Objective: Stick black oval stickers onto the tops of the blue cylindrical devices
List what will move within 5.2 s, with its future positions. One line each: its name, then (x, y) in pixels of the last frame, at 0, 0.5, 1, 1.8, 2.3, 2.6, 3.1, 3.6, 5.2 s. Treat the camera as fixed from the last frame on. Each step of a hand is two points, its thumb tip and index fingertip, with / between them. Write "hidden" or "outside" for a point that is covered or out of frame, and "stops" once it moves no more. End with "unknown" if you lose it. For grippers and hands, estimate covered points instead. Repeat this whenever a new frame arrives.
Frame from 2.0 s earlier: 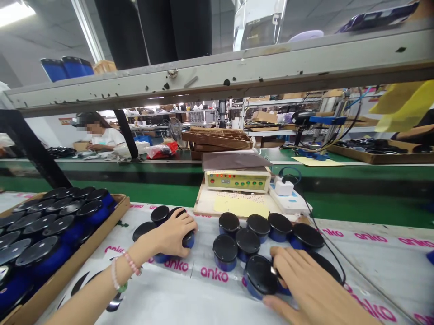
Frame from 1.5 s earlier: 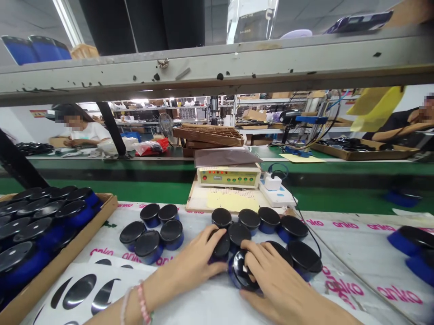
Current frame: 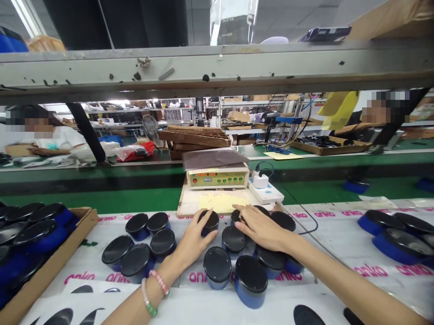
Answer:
blue cylindrical device with black top: (208, 222) (211, 225) (211, 225) (193, 203) (182, 223) stops
blue cylindrical device with black top: (218, 267) (218, 267) (218, 267) (218, 267) (218, 267) (218, 267) (218, 267) (219, 260) (200, 262)
blue cylindrical device with black top: (237, 218) (237, 218) (237, 218) (237, 218) (211, 226) (218, 213) (219, 223) (217, 220) (217, 220)
blue cylindrical device with black top: (261, 212) (261, 207) (260, 202) (238, 222) (252, 222) (259, 225) (237, 223) (263, 223) (263, 223)
blue cylindrical device with black top: (252, 280) (252, 280) (252, 280) (252, 280) (252, 280) (252, 280) (252, 280) (251, 281) (228, 256)
black charging cable: (309, 215) (302, 218) (296, 215) (283, 207) (294, 203) (295, 206) (294, 212) (303, 231) hidden
left hand: (215, 230)/(215, 210) (217, 234)/(218, 212) (216, 234)/(217, 212) (200, 212)/(192, 184) (208, 241)/(210, 210) (221, 223)/(219, 201) (232, 241)/(228, 204) (218, 281)/(225, 241) (223, 275)/(225, 236)
right hand: (237, 223)/(237, 221) (242, 219)/(241, 212) (256, 207)/(253, 193) (215, 202)/(216, 193) (247, 219)/(247, 213) (243, 218)/(245, 215) (243, 233)/(235, 220) (254, 300)/(255, 276) (313, 260)/(318, 252)

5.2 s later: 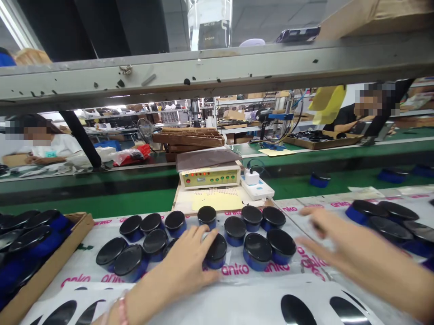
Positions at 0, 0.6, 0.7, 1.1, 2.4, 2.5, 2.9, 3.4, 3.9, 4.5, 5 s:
blue cylindrical device with black top: (207, 217) (209, 218) (214, 218) (228, 213) hidden hidden hidden hidden hidden hidden (231, 212)
blue cylindrical device with black top: (215, 251) (235, 261) stops
blue cylindrical device with black top: (320, 179) (320, 179) (320, 179) (320, 179) (250, 216) (239, 219) (243, 231) (241, 227) (252, 225) (249, 228) (213, 225)
black charging cable: hidden (298, 213) (299, 213) (303, 213) (292, 199) (292, 199) (292, 200) (283, 203) (279, 204) (277, 205) (293, 203)
left hand: (212, 269)/(214, 232) (213, 212)/(209, 205) (215, 209)/(212, 206) (237, 208)/(230, 206) (253, 195)/(260, 195) (235, 193)/(254, 203) (236, 209)/(245, 207) (265, 246)/(240, 207) (256, 244)/(276, 238) (240, 243)/(264, 226) (211, 229)/(216, 203)
right hand: (294, 249)/(300, 242) (290, 258)/(293, 253) (289, 258)/(293, 256) (298, 257)/(295, 248) (294, 202)/(286, 202) unknown

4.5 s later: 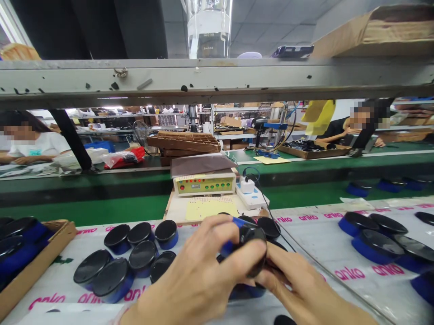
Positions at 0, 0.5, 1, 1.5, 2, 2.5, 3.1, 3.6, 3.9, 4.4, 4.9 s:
blue cylindrical device with black top: (237, 246) (237, 246) (237, 246) (237, 246) (237, 246) (237, 246) (237, 246) (231, 240) (246, 242) (242, 225) (236, 231)
blue cylindrical device with black top: (247, 229) (247, 229) (247, 229) (247, 229) (246, 226) (248, 217) (228, 229) (189, 226) (190, 226) (185, 229) (185, 229)
blue cylindrical device with black top: (259, 275) (259, 275) (259, 275) (269, 262) (271, 273) stops
blue cylindrical device with black top: (281, 262) (281, 262) (290, 263) (295, 268) (300, 274) (300, 274) (300, 274) (300, 274) (300, 274) (300, 274) hidden
blue cylindrical device with black top: (244, 246) (206, 236) (208, 241) (208, 241) (208, 239) (223, 233) (214, 238) (207, 242) (207, 242) (223, 240) hidden
black charging cable: (273, 219) (289, 216) (285, 224) (289, 230) (274, 211) (271, 211) (266, 211) (265, 210) (263, 209) (262, 200) (262, 204)
left hand: (234, 262)/(259, 245) (204, 241)/(210, 212) (238, 301)/(244, 254) (231, 303)/(240, 266) (224, 253)/(235, 237) (233, 249)/(234, 217) (234, 245)/(233, 200) (188, 237)/(193, 217) (187, 239)/(194, 219) (224, 258)/(229, 228) (245, 252)/(237, 204)
right hand: (260, 265)/(254, 269) (289, 256)/(296, 258) (293, 275)/(292, 273) (272, 278)/(268, 268) (251, 237)/(251, 230) (251, 228)/(244, 206) (230, 213)/(232, 212) (228, 247)/(229, 237) (250, 245)/(251, 238) (251, 228)/(246, 216) (240, 224)/(236, 219)

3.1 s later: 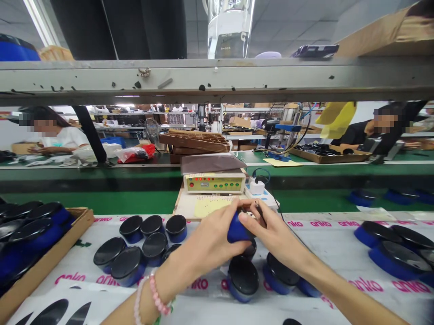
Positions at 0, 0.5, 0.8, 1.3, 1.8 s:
blue cylindrical device with black top: (248, 248) (240, 239) (256, 242) (254, 224) (248, 229)
blue cylindrical device with black top: (241, 226) (200, 221) (200, 222) (196, 224) (196, 224)
blue cylindrical device with black top: (223, 235) (216, 238) (216, 238) (232, 238) hidden
black charging cable: (280, 211) (276, 211) (275, 210) (276, 200) (276, 204)
left hand: (246, 242)/(245, 199) (198, 233)/(203, 214) (196, 234)/(203, 216) (233, 256)/(238, 226) (257, 250)/(249, 203)
right hand: (243, 211)/(244, 211) (237, 245)/(239, 236) (259, 245)/(261, 238) (263, 228)/(258, 216) (253, 223)/(249, 218)

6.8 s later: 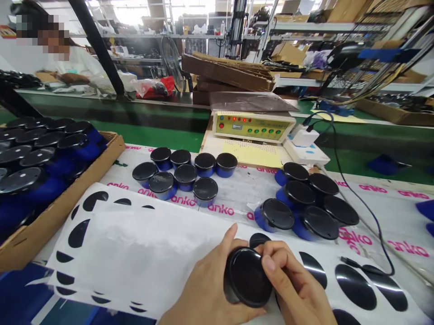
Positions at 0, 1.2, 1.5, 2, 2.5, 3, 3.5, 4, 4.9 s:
blue cylindrical device with black top: (245, 278) (247, 277) (250, 278) (243, 275) (237, 264) (239, 185) stops
blue cylindrical device with black top: (275, 217) (275, 217) (275, 217) (271, 201) (261, 200) (267, 208) (259, 212) (252, 209) (256, 214)
black oval sticker: (250, 276) (250, 274) (252, 276) (246, 274) (239, 262) (240, 183) stops
black oval sticker: (260, 241) (260, 241) (260, 241) (260, 241) (260, 241) (260, 241) (260, 241) (261, 260) (258, 213)
left hand: (256, 315)/(233, 223) (255, 302)/(233, 224) (251, 294)/(250, 239) (238, 281)/(260, 252) (226, 275)/(255, 245) (246, 201)/(253, 174) (258, 232)/(272, 198) (243, 222)/(270, 204) (255, 231)/(255, 190)
right hand: (267, 260)/(270, 278) (263, 260)/(273, 281) (262, 259)/(285, 287) (267, 213)/(255, 195) (256, 203)/(250, 203) (262, 213)/(252, 202) (277, 236)/(274, 234) (281, 274)/(264, 268) (273, 197)/(271, 210)

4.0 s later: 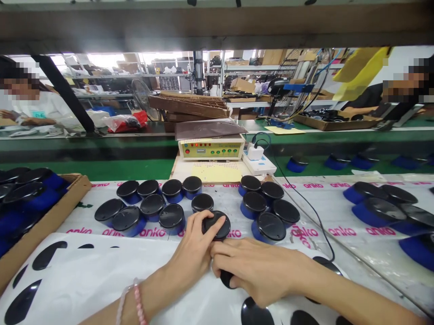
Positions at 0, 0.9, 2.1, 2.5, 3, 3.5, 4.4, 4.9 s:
blue cylindrical device with black top: (216, 227) (217, 229) (217, 230) (217, 229) (194, 227) stops
black oval sticker: (229, 277) (221, 228) (219, 229) (218, 227) (195, 225) stops
left hand: (209, 241)/(226, 218) (220, 248)/(212, 209) (218, 246)/(214, 220) (220, 244)/(215, 213) (182, 202)/(192, 196) (237, 309)/(248, 294) (236, 309)/(240, 263) unknown
right hand: (240, 286)/(223, 284) (226, 211)/(229, 224) (224, 213)/(227, 216) (219, 210)/(217, 219) (198, 250)/(187, 222) (263, 238)/(255, 214) unknown

